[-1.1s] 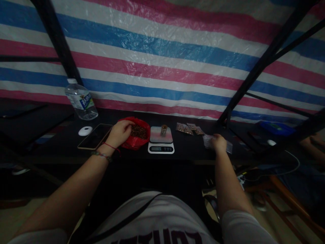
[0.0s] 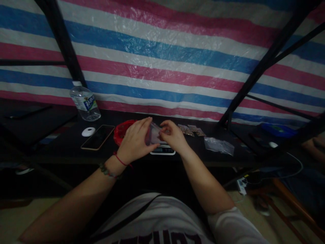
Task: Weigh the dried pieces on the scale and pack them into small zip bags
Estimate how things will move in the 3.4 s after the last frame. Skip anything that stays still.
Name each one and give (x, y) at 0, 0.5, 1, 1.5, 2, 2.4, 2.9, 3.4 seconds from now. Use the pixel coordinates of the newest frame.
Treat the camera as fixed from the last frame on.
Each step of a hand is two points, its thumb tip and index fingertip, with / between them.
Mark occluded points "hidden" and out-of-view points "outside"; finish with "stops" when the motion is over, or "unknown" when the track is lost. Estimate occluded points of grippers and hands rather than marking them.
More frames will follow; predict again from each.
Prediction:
small clear zip bag: (155, 134) (153, 140) (155, 142) (159, 138) (159, 139) (161, 133) (174, 132) (188, 131)
left hand: (157, 144)/(154, 120) (156, 143)/(151, 122) (156, 149)/(161, 128) (153, 140)/(152, 133) (151, 136)/(151, 130) (153, 136)/(153, 131) (146, 130)/(146, 129) (144, 131)/(138, 128)
right hand: (161, 134)/(162, 126) (156, 139)/(158, 140) (156, 143)/(151, 145) (165, 141)/(161, 141) (166, 145)/(161, 136) (168, 144)/(167, 120) (178, 128)/(173, 119) (191, 123)/(182, 116)

